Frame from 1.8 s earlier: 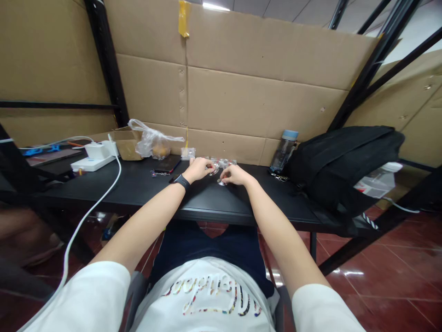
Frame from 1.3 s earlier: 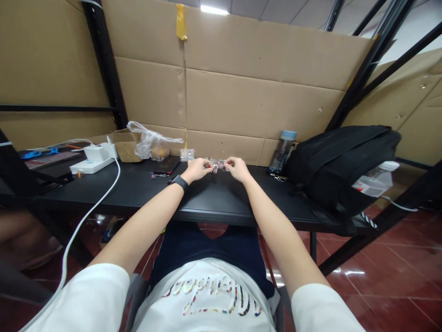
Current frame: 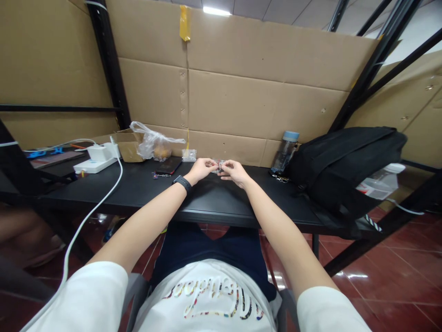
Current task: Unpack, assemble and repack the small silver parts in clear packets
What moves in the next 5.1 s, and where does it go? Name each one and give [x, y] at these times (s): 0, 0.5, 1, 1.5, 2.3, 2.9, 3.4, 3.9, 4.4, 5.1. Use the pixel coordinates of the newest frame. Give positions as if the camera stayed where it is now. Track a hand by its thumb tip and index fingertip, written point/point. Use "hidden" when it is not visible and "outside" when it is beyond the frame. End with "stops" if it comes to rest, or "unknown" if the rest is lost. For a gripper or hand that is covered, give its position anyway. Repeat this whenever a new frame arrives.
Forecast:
silver disc with red stem: [220, 169] [220, 169] [223, 169] [225, 167] [232, 165] [238, 167] [235, 177] [231, 180] [227, 176] [224, 176]
silver disc with red stem: [218, 169] [218, 169] [221, 169] [224, 167] [230, 166] [236, 167] [233, 178] [230, 181] hidden hidden
small clear packet: [189, 155] [189, 155] [189, 155] [189, 155] [192, 151] [227, 178] stops
left hand: [219, 168]/[217, 168] [219, 167]/[216, 167] [197, 148]/[201, 157] [191, 165]/[192, 161] [194, 159]/[198, 150] [219, 183]/[225, 185] [215, 184]/[226, 185] [214, 185]/[226, 186] [213, 186]/[227, 187] [217, 180]/[218, 175]
right hand: [220, 166]/[223, 167] [221, 170]/[219, 162] [224, 173]/[222, 162] [223, 173]/[222, 165] [229, 173]/[228, 163] [234, 174]/[233, 168] [236, 185]/[234, 181] [232, 185]/[229, 181] [225, 180]/[229, 172] [230, 184]/[229, 176]

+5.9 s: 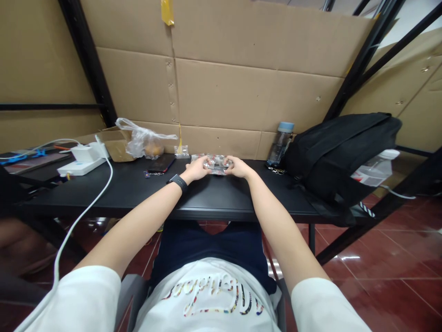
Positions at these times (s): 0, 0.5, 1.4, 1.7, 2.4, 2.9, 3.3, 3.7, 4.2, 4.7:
small red pin: [190, 172] [190, 172] [190, 172] [190, 172] [190, 172] [198, 167] [206, 162] [210, 161] stops
round silver disc: hidden hidden hidden hidden hidden [240, 168] [234, 161] [219, 159] stops

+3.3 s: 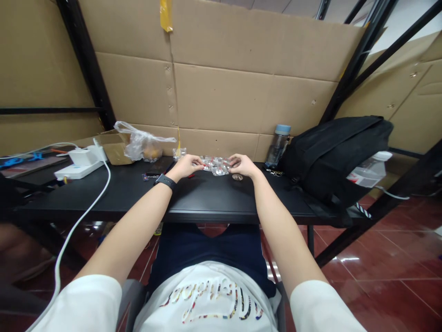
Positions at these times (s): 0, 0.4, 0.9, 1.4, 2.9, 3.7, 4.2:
small red pin: [204, 165] [209, 163] [208, 161] [209, 161] hidden [222, 180] [220, 179]
round silver disc: [233, 163] [217, 162] [215, 162] [214, 162] [216, 166] [221, 183] [220, 183]
left hand: [205, 167]/[203, 167] [209, 165]/[208, 164] [208, 161]/[208, 162] [210, 161]/[210, 163] [219, 176]/[218, 170] [194, 164]/[193, 157] [185, 170]/[185, 169]
right hand: [229, 173]/[229, 163] [212, 168]/[214, 160] [209, 168]/[213, 162] [212, 166]/[211, 161] [219, 170]/[219, 170] [224, 178]/[224, 177] [231, 172]/[230, 171]

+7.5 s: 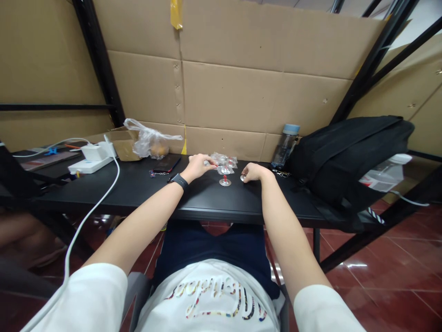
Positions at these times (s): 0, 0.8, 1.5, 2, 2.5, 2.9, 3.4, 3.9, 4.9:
small red pin: [225, 178] [225, 178] [225, 178] [225, 178] [225, 178] [225, 178] [225, 178] [225, 178] [222, 164]
round silver disc: [225, 183] [225, 183] [225, 183] [225, 183] [225, 183] [225, 183] [225, 183] [225, 183] [220, 165]
round silver disc: [244, 177] [229, 161] [222, 160] [220, 160] [220, 161] [220, 165] [220, 168] [218, 171] [218, 164]
right hand: [245, 183]/[241, 177] [225, 169]/[224, 159] [217, 169]/[218, 157] [216, 168]/[217, 159] [220, 162]/[219, 163] [220, 164]/[221, 166] [221, 166]/[221, 168] [221, 172]/[221, 172] [219, 163]/[222, 163]

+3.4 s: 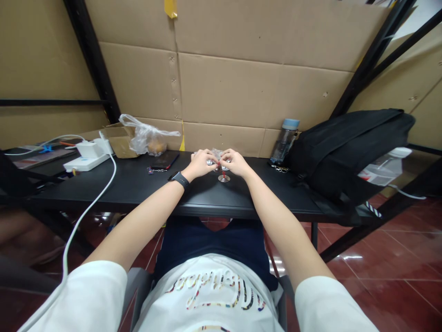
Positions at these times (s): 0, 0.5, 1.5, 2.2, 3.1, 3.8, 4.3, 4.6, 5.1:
small red pin: [224, 174] [224, 174] [220, 160] hidden hidden hidden hidden hidden hidden
round silver disc: [224, 178] [224, 178] [219, 161] [224, 161] [239, 155] [236, 163] [231, 169] [229, 170] [222, 171]
round silver disc: [219, 164] [216, 167] [217, 160] [223, 161] [238, 156] [235, 164] [230, 170] [228, 170] [221, 172]
small clear packet: [217, 153] [217, 153] [217, 153] [217, 153] [216, 155] [221, 173] [219, 174] stops
left hand: [217, 165]/[218, 165] [215, 167]/[216, 167] [216, 159]/[214, 159] [211, 156]/[210, 155] [212, 158]/[213, 158] [219, 189]/[224, 181] stops
right hand: [219, 162]/[219, 164] [220, 168]/[220, 168] [218, 158]/[221, 159] [222, 155]/[222, 153] [232, 159]/[234, 153] [232, 173]/[231, 165] [230, 182]/[230, 176] [226, 181]/[227, 176] [224, 178]/[226, 176]

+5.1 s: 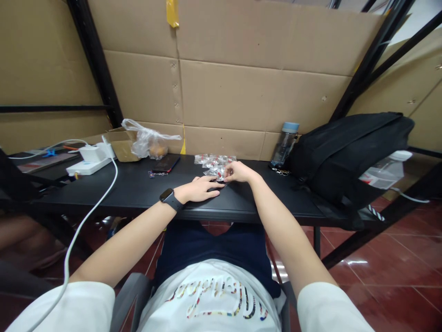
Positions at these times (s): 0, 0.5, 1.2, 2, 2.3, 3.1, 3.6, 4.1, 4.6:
round silver disc: [223, 174] [219, 175] [218, 176] [214, 175] [213, 175] [212, 174] [210, 172] hidden hidden
small clear packet: [218, 176] [218, 176] [219, 178] [214, 175] [213, 175] [212, 175] [210, 172] [202, 167] [200, 164]
left hand: [220, 192]/[224, 186] [219, 192]/[224, 187] [210, 179]/[211, 179] [204, 178]/[210, 174] [204, 180]/[208, 177] [206, 176]/[206, 179] [203, 172]/[202, 179] [195, 165]/[193, 167] [191, 164]/[189, 161]
right hand: [225, 182]/[227, 179] [219, 178]/[223, 170] [223, 181]/[222, 177] [221, 178]/[217, 168] [222, 177]/[214, 176] [216, 173]/[214, 173] [215, 174]/[213, 165] [216, 172]/[217, 163] [236, 167]/[237, 161]

